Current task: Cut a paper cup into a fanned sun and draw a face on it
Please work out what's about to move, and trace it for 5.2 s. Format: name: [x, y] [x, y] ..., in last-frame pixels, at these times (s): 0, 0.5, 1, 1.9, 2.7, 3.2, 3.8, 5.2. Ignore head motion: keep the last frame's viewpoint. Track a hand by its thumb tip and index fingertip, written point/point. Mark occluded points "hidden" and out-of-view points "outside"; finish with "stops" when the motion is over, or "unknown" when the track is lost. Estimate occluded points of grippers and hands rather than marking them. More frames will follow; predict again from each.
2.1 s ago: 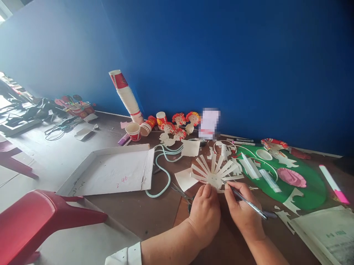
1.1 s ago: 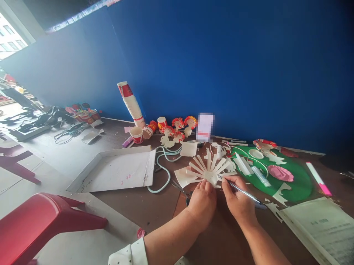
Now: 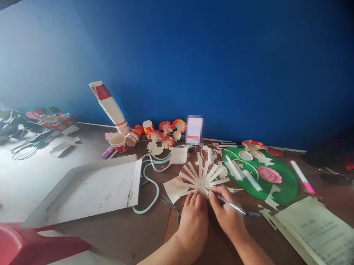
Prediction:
silver and black pen: [228, 202] [230, 206] [230, 207] [241, 204] [255, 193] [258, 194] [261, 196] [264, 205]
right hand: [212, 192]/[212, 192] [212, 193]/[211, 193] [213, 196]/[211, 194] [228, 190]/[228, 182] [243, 180]/[241, 177] unknown

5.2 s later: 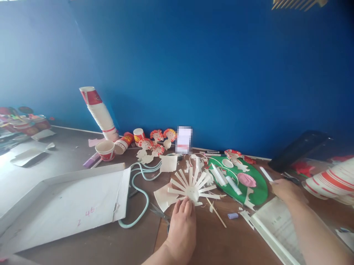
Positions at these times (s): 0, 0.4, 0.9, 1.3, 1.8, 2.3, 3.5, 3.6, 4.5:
white marker with pink tip: [269, 178] [261, 175] [217, 187] [206, 195] [209, 198] [218, 195] hidden hidden [208, 204]
pink marker cap: hidden [251, 187] [208, 202] [201, 212] [204, 217] [208, 212] [206, 228] stops
left hand: [191, 222]/[195, 203] [189, 221]/[194, 202] [200, 219]/[199, 203] [201, 217]/[200, 219] [205, 223]/[201, 226] [206, 219]/[204, 220] [193, 212]/[196, 209] [193, 213]/[195, 209] [194, 215]/[196, 207]
right hand: [271, 177]/[280, 177] [253, 182]/[251, 180] [212, 195]/[210, 197] [200, 207]/[200, 207] [203, 210]/[201, 216] [212, 201]/[209, 202] unknown

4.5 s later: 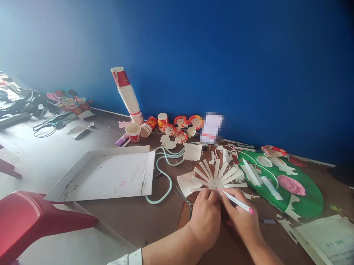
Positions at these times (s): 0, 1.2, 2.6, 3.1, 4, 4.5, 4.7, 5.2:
white marker with pink tip: [237, 201] [235, 200] [247, 205] [240, 202] [237, 200] [236, 200] [236, 199] [256, 207]
right hand: [222, 194]/[222, 192] [221, 193]/[221, 193] [229, 194]/[230, 191] [226, 193]/[225, 192] [222, 192]/[222, 193] [223, 191]/[222, 193] [222, 192]/[222, 192] [235, 192]/[235, 190]

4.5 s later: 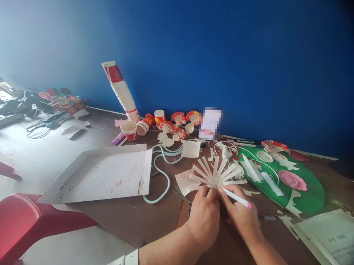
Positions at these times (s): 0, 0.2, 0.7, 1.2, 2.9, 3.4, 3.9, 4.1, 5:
white marker with pink tip: [236, 197] [236, 197] [256, 205] [295, 205] [293, 188] [280, 181] [271, 185] [264, 183] [253, 206]
pink marker cap: [228, 220] [228, 220] [228, 220] [228, 220] [228, 220] [228, 220] [239, 225] [238, 222] [223, 195]
small pink paper plate: [293, 180] [293, 180] [293, 180] [293, 180] [293, 180] [295, 178] [262, 176] [256, 175] outside
left hand: [217, 206]/[220, 199] [217, 207]/[220, 199] [217, 208]/[220, 203] [213, 208]/[219, 198] [213, 207]/[221, 195] [214, 207]/[220, 194] [242, 230]/[235, 225] [239, 225]/[233, 221] [224, 198]/[226, 195]
right hand: [223, 189]/[221, 190] [222, 190]/[221, 190] [234, 190]/[235, 187] [273, 187]/[272, 183] [280, 187]/[276, 188] [291, 191]/[277, 175] [273, 186]/[274, 183] [264, 187]/[266, 183] [252, 208]/[242, 196]

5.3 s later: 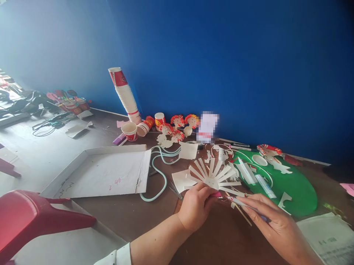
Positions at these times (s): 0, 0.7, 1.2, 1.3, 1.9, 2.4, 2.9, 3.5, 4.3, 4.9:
white marker with pink tip: [249, 208] [247, 212] [247, 217] [247, 216] [254, 213] [290, 208] [318, 215] [301, 208] [287, 201] [287, 201]
pink marker cap: [217, 194] [220, 204] [224, 211] [224, 212] [225, 211] [228, 221] [228, 226] [226, 223] [223, 222] [223, 222]
left hand: [216, 197]/[220, 194] [220, 204]/[222, 201] [227, 214]/[228, 208] [227, 214]/[228, 208] [224, 214]/[227, 208] [231, 224]/[227, 218] [232, 229]/[226, 223] [234, 236]/[226, 222] [214, 205]/[214, 208] [207, 201]/[213, 202]
right hand: [245, 209]/[237, 199] [242, 214]/[234, 205] [240, 215]/[238, 215] [239, 215]/[238, 216] [233, 212]/[228, 207] [261, 199]/[258, 200] [280, 198]/[281, 198] [281, 195]/[278, 194] [257, 195]/[254, 191] [250, 190]/[249, 190]

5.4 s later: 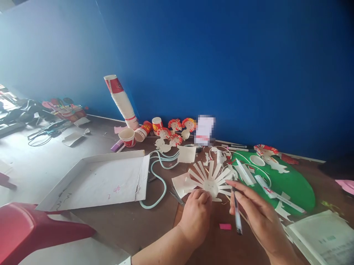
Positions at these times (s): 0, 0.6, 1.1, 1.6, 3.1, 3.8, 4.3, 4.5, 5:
silver and black pen: [237, 212] [238, 208] [237, 209] [235, 212] [234, 211] [238, 205] [238, 207] [239, 205] [236, 203]
right hand: [237, 194]/[228, 182] [220, 200]/[216, 193] [219, 197]/[221, 195] [217, 198]/[217, 198] [216, 198]/[216, 197] [219, 195]/[220, 194] [218, 195]/[220, 193] stops

